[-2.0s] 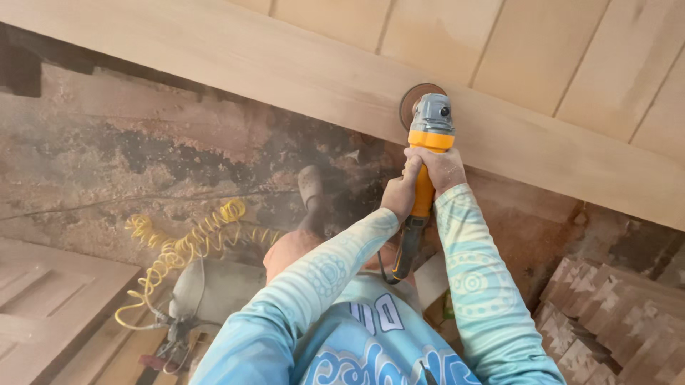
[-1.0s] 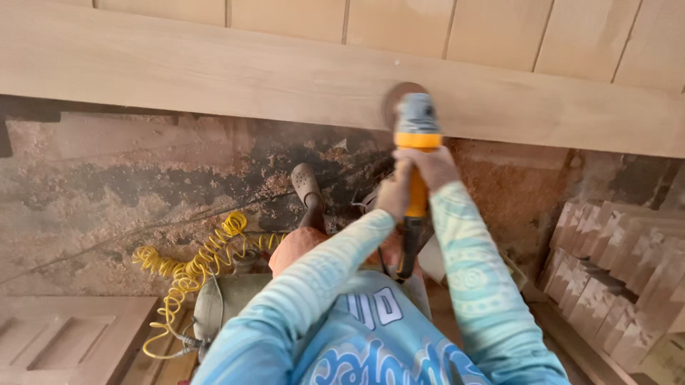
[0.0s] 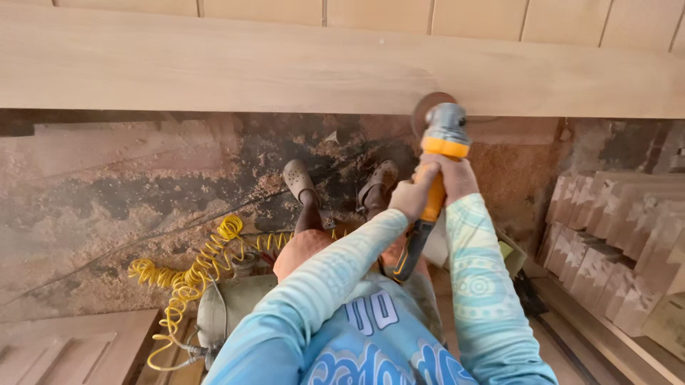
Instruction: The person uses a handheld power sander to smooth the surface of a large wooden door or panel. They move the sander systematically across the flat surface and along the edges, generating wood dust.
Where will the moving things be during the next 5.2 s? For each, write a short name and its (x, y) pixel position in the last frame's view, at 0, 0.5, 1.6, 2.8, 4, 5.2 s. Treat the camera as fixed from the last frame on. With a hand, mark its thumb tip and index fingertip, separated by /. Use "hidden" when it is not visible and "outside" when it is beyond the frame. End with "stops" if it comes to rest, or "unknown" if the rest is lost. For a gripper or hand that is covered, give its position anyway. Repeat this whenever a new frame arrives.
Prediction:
orange and gray disc sander: (436, 178) (366, 163) (477, 149) outside (567, 134) outside
left hand: (427, 168)/(413, 189) (349, 165)/(370, 157) (459, 147)/(465, 143) outside/(673, 175) (558, 133)/(561, 132) outside
right hand: (428, 155)/(425, 150) (352, 159)/(360, 147) (475, 141)/(472, 137) outside (564, 124)/(557, 116) outside

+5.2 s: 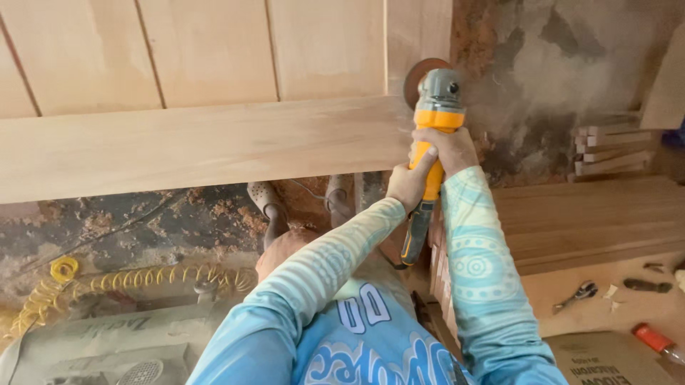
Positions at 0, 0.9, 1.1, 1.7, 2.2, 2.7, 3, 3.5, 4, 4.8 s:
orange and gray disc sander: (432, 152) (403, 159) (439, 166) (412, 147) (413, 152) (416, 153) (424, 150) (438, 174) (361, 164) (442, 186)
left hand: (433, 153)/(429, 172) (404, 159)/(412, 173) (435, 169)/(425, 185) (411, 147)/(418, 162) (410, 152)/(418, 162) (413, 154)/(419, 166) (422, 153)/(422, 169) (438, 176)/(433, 191) (352, 169)/(369, 172) (442, 188)/(437, 201)
right hand: (417, 134)/(420, 126) (391, 142)/(393, 134) (422, 145)/(422, 139) (397, 128)/(400, 121) (395, 134)/(399, 125) (400, 137)/(403, 127) (412, 130)/(414, 123) (427, 156)/(429, 150) (342, 157)/(347, 147) (431, 168)/(435, 159)

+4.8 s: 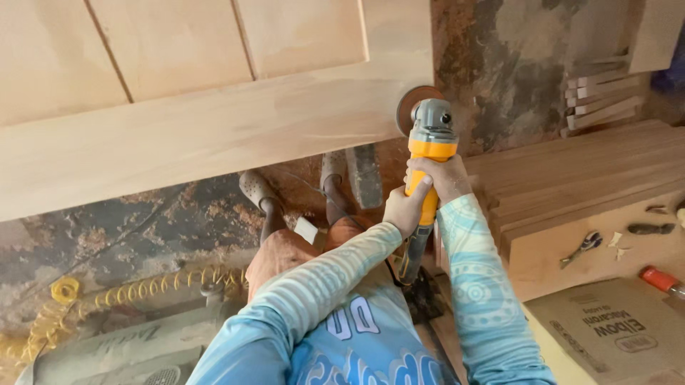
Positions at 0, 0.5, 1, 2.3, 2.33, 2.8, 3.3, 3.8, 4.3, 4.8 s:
orange and gray disc sander: (427, 180) (389, 186) (320, 191) (342, 192) (340, 193) (311, 190) (320, 204) (407, 186) (275, 209) (189, 221)
left hand: (428, 181)/(425, 193) (389, 190)/(391, 200) (318, 195)/(334, 204) (345, 193)/(354, 204) (343, 193)/(352, 204) (311, 190)/(329, 197) (317, 204)/(336, 203) (412, 187)/(408, 201) (281, 209)/(301, 209) (196, 220)/(224, 220)
right hand: (413, 163)/(416, 153) (369, 172)/(371, 164) (290, 183)/(295, 172) (316, 180)/(321, 170) (314, 180)/(319, 170) (279, 182)/(283, 173) (290, 203)/(294, 189) (392, 171)/(394, 161) (237, 205)/(242, 194) (141, 221)/(150, 209)

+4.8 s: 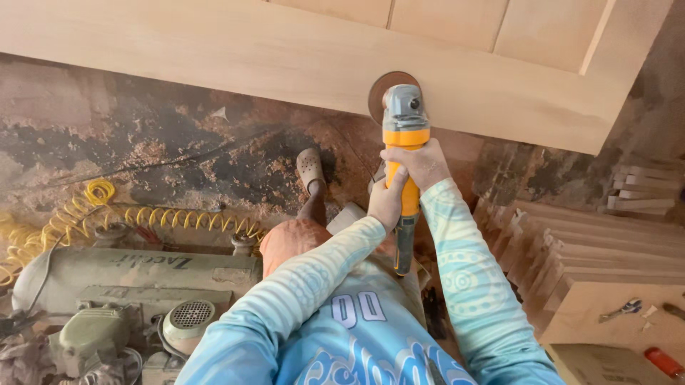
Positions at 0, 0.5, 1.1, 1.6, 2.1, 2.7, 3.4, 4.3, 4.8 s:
orange and gray disc sander: (406, 168) (350, 158) (470, 164) (362, 129) (468, 150) (463, 158) (539, 138) (504, 124) (536, 128)
left hand: (401, 169)/(412, 178) (343, 162)/(361, 160) (472, 163)/(450, 181) (353, 132)/(371, 143) (467, 148)/(465, 165) (449, 164)/(460, 162) (536, 139)/(529, 153) (502, 126)/(486, 151) (532, 129)/(510, 155)
right hand: (387, 152)/(390, 146) (329, 153)/(335, 143) (466, 141)/(465, 135) (342, 114)/(346, 108) (460, 128)/(458, 125) (462, 150)/(462, 141) (538, 122)/(536, 117) (495, 113)/(496, 104) (529, 112)/(528, 99)

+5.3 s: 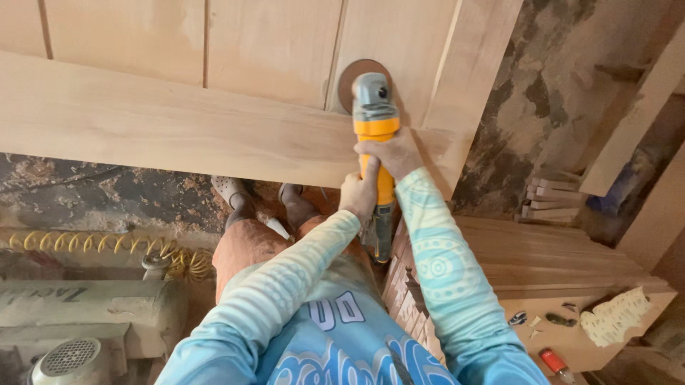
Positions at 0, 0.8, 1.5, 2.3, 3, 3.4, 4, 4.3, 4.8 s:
orange and gray disc sander: (378, 155) (370, 160) (286, 151) (426, 62) (448, 45) (395, 112) (396, 119) (461, 31) (405, 130)
left hand: (375, 159)/(373, 180) (370, 163)/(368, 185) (287, 157)/(303, 178) (426, 62)/(434, 88) (451, 50)/(458, 76) (392, 119)/(415, 130) (394, 123)/(421, 131) (468, 39)/(472, 75) (404, 137)/(430, 143)
right hand: (359, 147)/(361, 135) (348, 155)/(351, 143) (255, 147)/(260, 136) (397, 60)/(393, 44) (420, 50)/(413, 33) (366, 121)/(366, 106) (368, 129)/(366, 112) (438, 29)/(433, 24) (375, 139)/(375, 121)

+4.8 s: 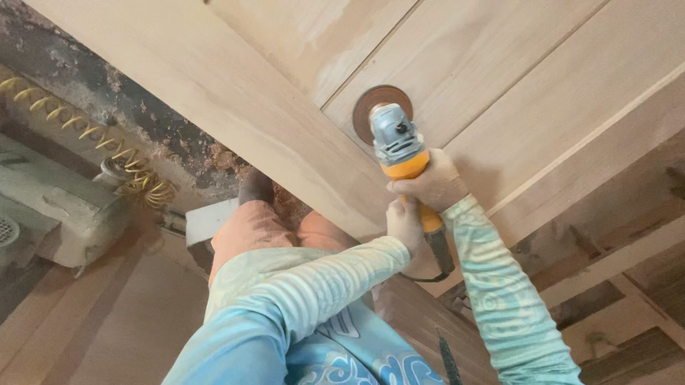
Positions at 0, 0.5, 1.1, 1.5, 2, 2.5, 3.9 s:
orange and gray disc sander: (415, 185) (419, 199) (406, 175) (422, 199) (392, 155) (574, 103) (436, 159)
left hand: (411, 190)/(424, 202) (418, 204)/(429, 217) (403, 181)/(418, 194) (424, 204)/(429, 208) (398, 167)/(403, 158) (582, 104)/(557, 143) (439, 165)/(450, 187)
right hand: (391, 184)/(396, 167) (396, 202)/(404, 183) (382, 179)/(386, 158) (397, 202)/(401, 181) (361, 155)/(362, 139) (554, 89)/(551, 67) (401, 153)/(407, 138)

